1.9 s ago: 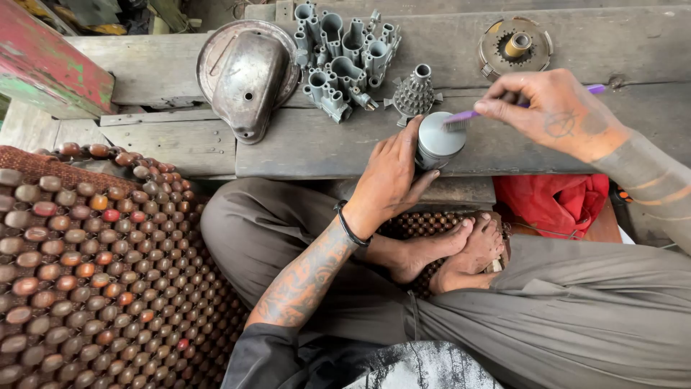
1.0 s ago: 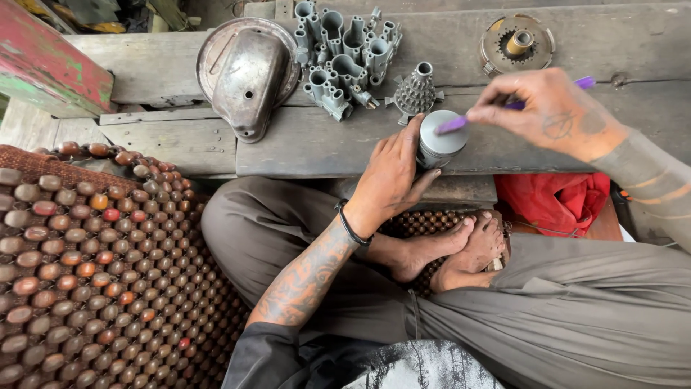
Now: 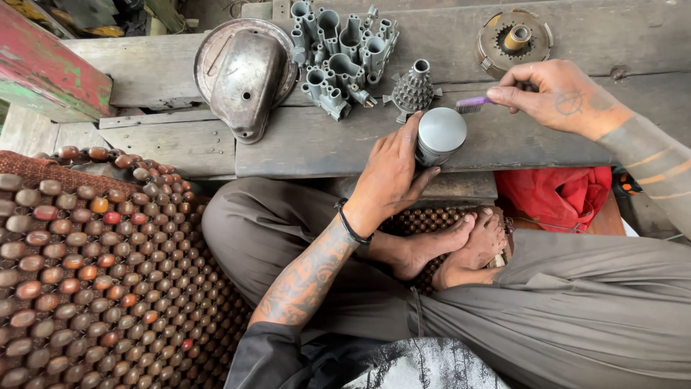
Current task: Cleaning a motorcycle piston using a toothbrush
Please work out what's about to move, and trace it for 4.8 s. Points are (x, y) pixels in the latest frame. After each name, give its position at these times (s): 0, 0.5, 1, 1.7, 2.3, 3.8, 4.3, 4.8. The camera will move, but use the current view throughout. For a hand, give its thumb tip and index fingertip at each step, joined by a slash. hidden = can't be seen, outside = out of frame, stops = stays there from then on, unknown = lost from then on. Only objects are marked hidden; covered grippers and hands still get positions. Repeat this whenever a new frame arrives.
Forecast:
purple toothbrush: (499, 98) (537, 111) (555, 133) (601, 75) (523, 101) (514, 118) (523, 110) (541, 92)
silver motorcycle piston: (441, 135) (441, 133) (432, 134) (454, 135) (461, 122) (454, 122) stops
left hand: (433, 173)/(418, 114) (437, 168)/(421, 110) (428, 168)/(418, 109) (446, 166)/(458, 102) (444, 158)/(459, 85) (455, 156)/(443, 87) (447, 156)/(436, 92) (450, 151)/(441, 89)
right hand: (496, 96)/(502, 106) (524, 123)/(525, 118) (548, 145)/(553, 133) (581, 107)/(570, 110) (521, 94)/(538, 98) (511, 117)/(523, 111) (529, 104)/(557, 98) (550, 84)/(584, 78)

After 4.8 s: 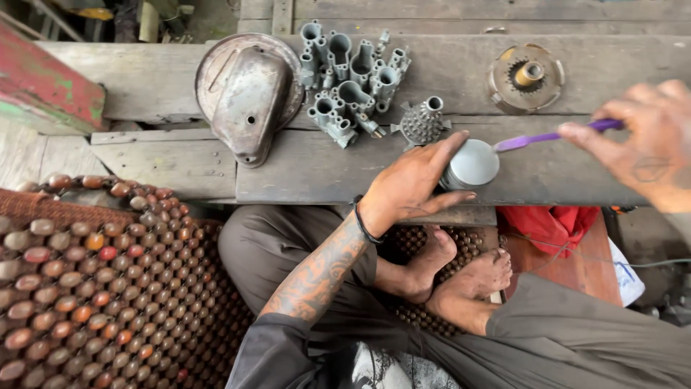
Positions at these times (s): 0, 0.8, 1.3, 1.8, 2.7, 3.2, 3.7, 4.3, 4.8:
purple toothbrush: (556, 135) (513, 134) (514, 148) (534, 121) (531, 126) (528, 127) (508, 148) (513, 143) (502, 157)
right hand: (566, 129)/(600, 126) (511, 133)/(546, 122) (510, 150)/(551, 135) (538, 121)/(584, 112) (532, 126)/(579, 116) (531, 125)/(574, 114) (511, 152)/(546, 135) (515, 139)/(553, 130) (509, 155)/(542, 142)

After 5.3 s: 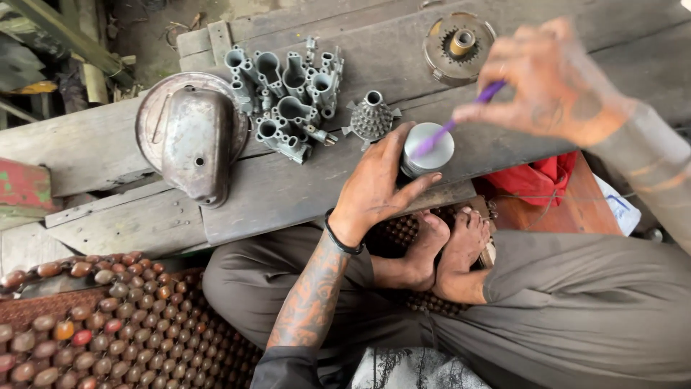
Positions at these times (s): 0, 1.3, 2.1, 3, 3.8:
purple toothbrush: (457, 120) (474, 90) (467, 104) (469, 95) (501, 36)
right hand: (458, 121)/(494, 98) (472, 79)/(504, 66) (464, 98)/(503, 81) (470, 89)/(505, 72) (510, 26)/(532, 43)

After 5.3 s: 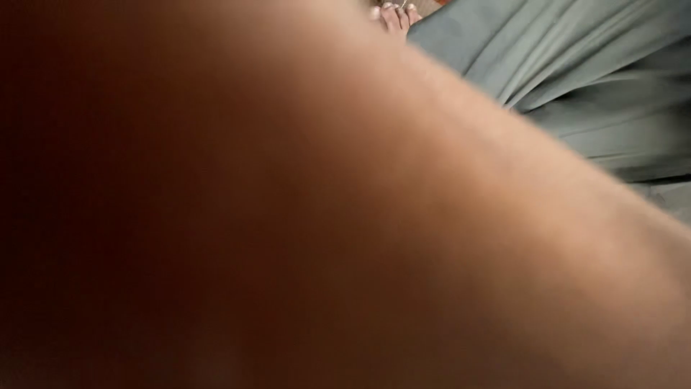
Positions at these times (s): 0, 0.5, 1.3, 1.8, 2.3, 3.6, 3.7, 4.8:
purple toothbrush: hidden hidden (464, 133) (465, 132) (467, 134) (491, 108) (468, 145) (471, 139)
silver motorcycle piston: hidden (333, 127) (409, 161) (425, 151) (413, 153) (420, 161) stops
left hand: (263, 139)/(213, 106) (368, 160)/(293, 106) (420, 191)/(394, 130) (434, 183)/(409, 121) (422, 186)/(396, 124) (425, 195)/(400, 135) stops

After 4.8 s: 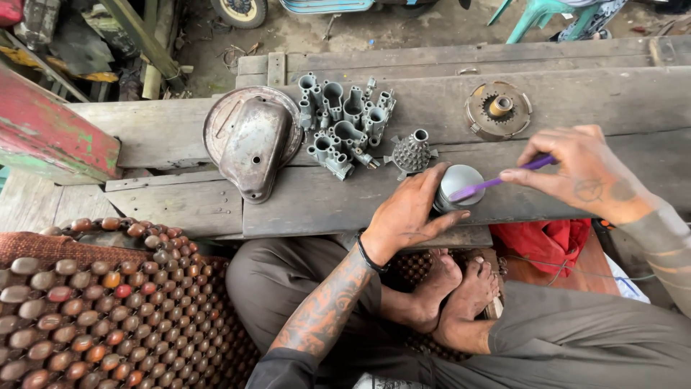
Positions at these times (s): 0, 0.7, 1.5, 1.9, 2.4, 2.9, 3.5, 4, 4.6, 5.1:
purple toothbrush: (504, 178) (521, 159) (504, 178) (520, 160) (516, 163) (513, 166) (519, 155) (509, 162) (520, 157) (511, 164)
right hand: (511, 171)/(533, 163) (522, 162)/(539, 157) (511, 176)/(531, 169) (523, 160)/(541, 154) (518, 169)/(531, 163) (518, 164)/(539, 160) (517, 160)/(543, 156) (510, 166)/(536, 162) stops

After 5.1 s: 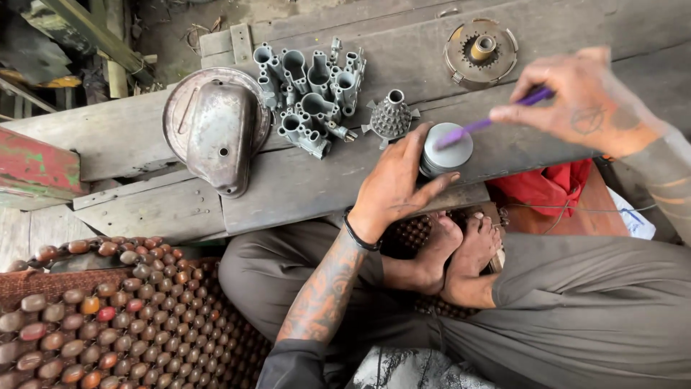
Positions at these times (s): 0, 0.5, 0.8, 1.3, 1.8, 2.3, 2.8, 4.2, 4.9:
purple toothbrush: (494, 119) (491, 129) (490, 127) (490, 134) (492, 134) (500, 123) (507, 111) (495, 130) (508, 107)

